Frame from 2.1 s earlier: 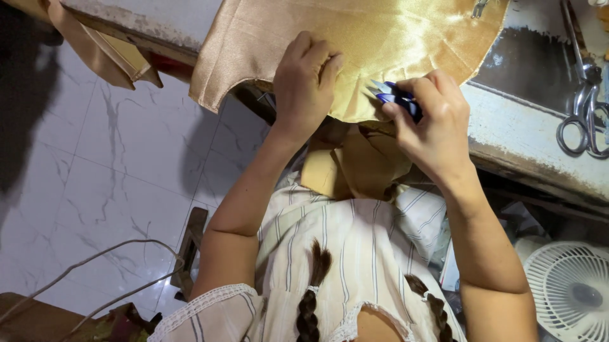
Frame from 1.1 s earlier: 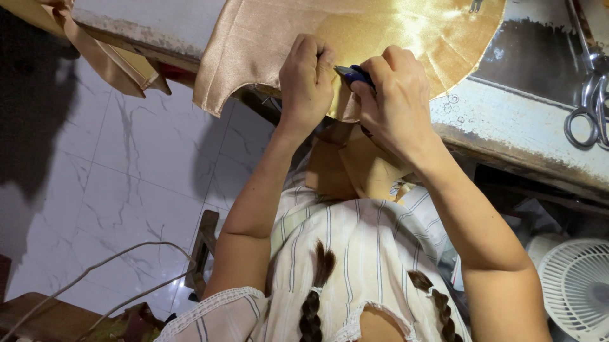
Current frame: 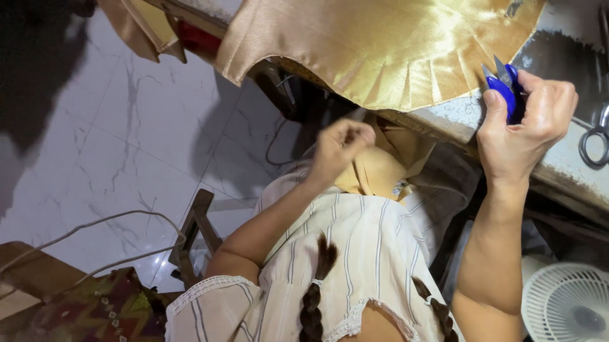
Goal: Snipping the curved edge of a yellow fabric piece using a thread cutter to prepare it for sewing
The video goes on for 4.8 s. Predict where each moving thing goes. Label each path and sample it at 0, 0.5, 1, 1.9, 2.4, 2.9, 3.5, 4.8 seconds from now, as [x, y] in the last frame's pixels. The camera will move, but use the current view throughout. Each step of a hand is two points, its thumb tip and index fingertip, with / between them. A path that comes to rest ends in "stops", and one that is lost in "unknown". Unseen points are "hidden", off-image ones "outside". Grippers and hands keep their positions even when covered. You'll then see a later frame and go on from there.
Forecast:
blue thread cutter: [504, 87] [512, 97] [512, 93] [515, 96] [567, 114] [520, 110] [506, 108] [494, 121]
yellow and gold satin fabric piece: [385, 33] [369, 7] outside outside [373, 7] [377, 19] stops
left hand: [372, 136]/[372, 137] [290, 37]/[297, 45] outside [334, 28]/[297, 40] [441, 75]/[444, 18] [404, 60]/[419, 22] [418, 83]/[412, 90] [453, 97]/[439, 81]
right hand: [492, 84]/[520, 82] [500, 96]/[527, 86] [502, 93]/[527, 82] [505, 97]/[532, 88] [552, 105]/[589, 94] [507, 110]/[536, 102] [495, 111]/[515, 98] [489, 127]/[504, 118]

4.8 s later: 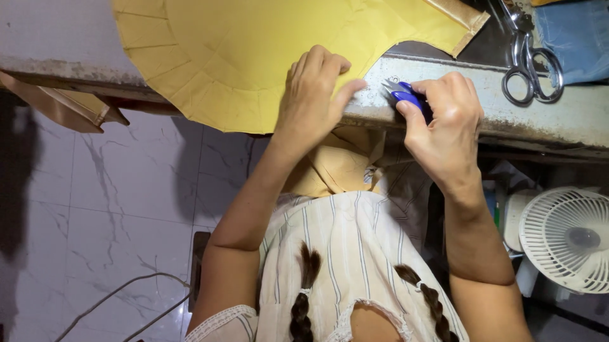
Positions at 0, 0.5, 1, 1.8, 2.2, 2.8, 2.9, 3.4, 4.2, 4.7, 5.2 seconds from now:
blue thread cutter: [405, 95] [406, 101] [369, 94] [318, 88] [316, 86] [384, 78] [389, 82] [413, 90] [403, 71] [395, 64] [396, 60]
yellow and gold satin fabric piece: [266, 38] [270, 32] [273, 31] [271, 37] [271, 36] [274, 39] [274, 39] [272, 36] [253, 21] stops
left hand: [361, 85]/[343, 75] [336, 59]/[336, 71] [288, 63]/[284, 73] [289, 75]/[280, 84] [285, 77]/[279, 87] [369, 178]/[374, 183] [383, 196]/[367, 189] [258, 85]/[258, 25] [333, 59]/[337, 66] [345, 60]/[345, 53] [345, 60]/[342, 63]
right hand: [403, 103]/[413, 90] [403, 108]/[415, 94] [364, 101]/[375, 83] [327, 94]/[331, 86] [324, 93]/[331, 85] [383, 84]/[392, 70] [388, 89]/[398, 73] [406, 95]/[417, 79] [397, 79]/[412, 62] [391, 74]/[406, 56] [393, 68]/[407, 55]

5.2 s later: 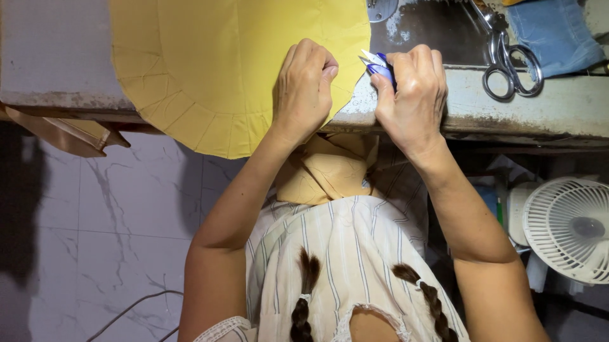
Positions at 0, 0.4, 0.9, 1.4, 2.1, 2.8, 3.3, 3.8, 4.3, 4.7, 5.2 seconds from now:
blue thread cutter: [379, 67] [375, 69] [326, 80] [346, 78] [321, 99] [411, 73] [411, 76] [410, 75] [366, 83] [360, 39] [409, 80]
yellow and gold satin fabric piece: [240, 43] [239, 46] [238, 51] [237, 55] [240, 55] [240, 58] [240, 58] [247, 48] [220, 66] [232, 53] [248, 49]
left hand: [330, 71]/[327, 74] [322, 62]/[322, 68] [307, 55]/[307, 59] [293, 76]/[292, 82] [286, 77]/[285, 84] [356, 142]/[354, 151] [376, 196]/[354, 188] [289, 97]/[285, 44] [286, 118]/[270, 66] [320, 91]/[300, 45] [341, 80]/[336, 80]
right hand: [376, 75]/[388, 62] [377, 77]/[384, 67] [331, 89]/[341, 80] [347, 83]/[356, 75] [323, 107]/[332, 94] [406, 76]/[411, 64] [403, 77]/[420, 63] [402, 76]/[421, 63] [360, 90]/[370, 63] [363, 47]/[372, 32] [402, 85]/[419, 66]

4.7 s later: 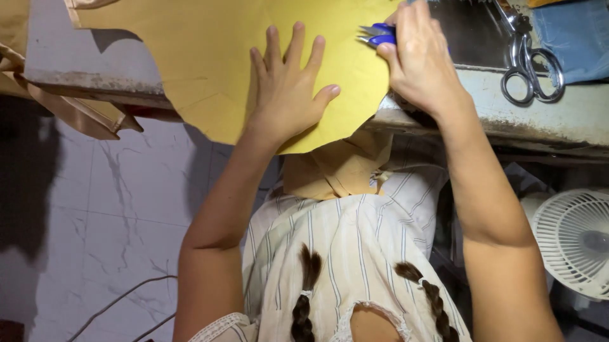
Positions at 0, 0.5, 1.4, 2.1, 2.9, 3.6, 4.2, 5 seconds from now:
blue thread cutter: [381, 35] [427, 79] [412, 77] [369, 84] [403, 111] [365, 99] [403, 83] [439, 90]
yellow and gold satin fabric piece: [252, 43] [269, 39] [272, 40] [273, 40] [275, 44] [276, 44] [276, 45] [273, 40]
left hand: [337, 86]/[319, 38] [359, 76]/[354, 75] [355, 70]/[359, 73] [349, 58]/[350, 64] [341, 87]/[350, 94] [337, 69]/[335, 78] [375, 135]/[372, 141] [302, 75]/[302, 20]
right hand: [384, 43]/[393, 28] [421, 84]/[440, 65] [412, 87]/[426, 80] [373, 91]/[384, 85] [402, 118]/[413, 105] [369, 110]/[378, 96] [399, 86]/[408, 78] [427, 95]/[442, 77]

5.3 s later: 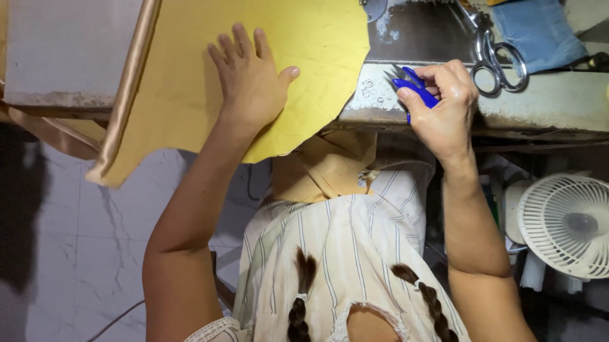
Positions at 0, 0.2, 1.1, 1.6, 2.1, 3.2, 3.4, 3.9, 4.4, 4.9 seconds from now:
blue thread cutter: [410, 85] [409, 85] [374, 58] [336, 78] [397, 69] [413, 76] [411, 76] [397, 88] [366, 97] [365, 97]
yellow and gold satin fabric piece: [233, 62] [235, 59] [238, 60] [237, 60] [240, 64] [249, 70] [244, 76] [243, 72] stops
left hand: [296, 69]/[261, 31] [331, 67]/[324, 59] [322, 56]/[326, 63] [317, 46]/[319, 55] [365, 113]/[360, 121] [319, 75]/[325, 73] [305, 64]/[317, 61] [324, 84]/[321, 88] stops
right hand: [402, 91]/[415, 76] [400, 88]/[412, 73] [373, 63]/[384, 55] [339, 88]/[348, 74] [390, 70]/[401, 60] [405, 78]/[419, 65] [402, 79]/[416, 68] [390, 92]/[404, 77] [368, 107]/[377, 95] [365, 105]/[377, 94]

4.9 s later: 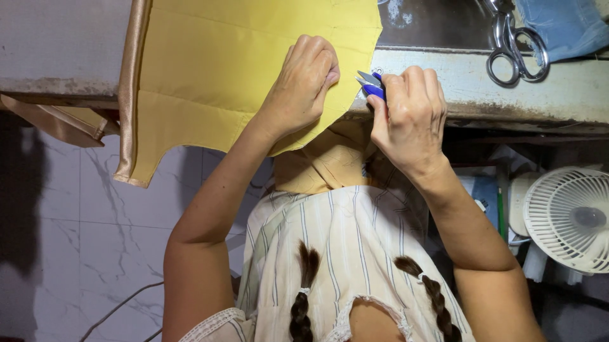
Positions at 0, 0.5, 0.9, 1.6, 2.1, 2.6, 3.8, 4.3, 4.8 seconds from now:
blue thread cutter: [374, 86] [352, 87] [332, 82] [421, 71] [394, 58] [392, 49] [396, 68] [381, 89] [337, 73]
yellow and gold satin fabric piece: [245, 57] [243, 58] [238, 61] [248, 50] [253, 41] [253, 39] [252, 52] [257, 51] [256, 50]
left hand: [329, 72]/[328, 79] [319, 54]/[315, 66] [314, 58]/[312, 66] [338, 40]/[334, 46] [343, 46]/[347, 47] [342, 42]/[345, 48] [343, 81]/[341, 76] [326, 61]/[325, 75] [318, 48]/[319, 61]
right hand: [374, 95]/[387, 83] [354, 95]/[365, 84] [339, 89]/[349, 84] [413, 75]/[426, 61] [391, 73]/[407, 53] [390, 60]/[404, 46] [392, 74]/[404, 60] [376, 97]/[388, 79] [342, 83]/[351, 70]

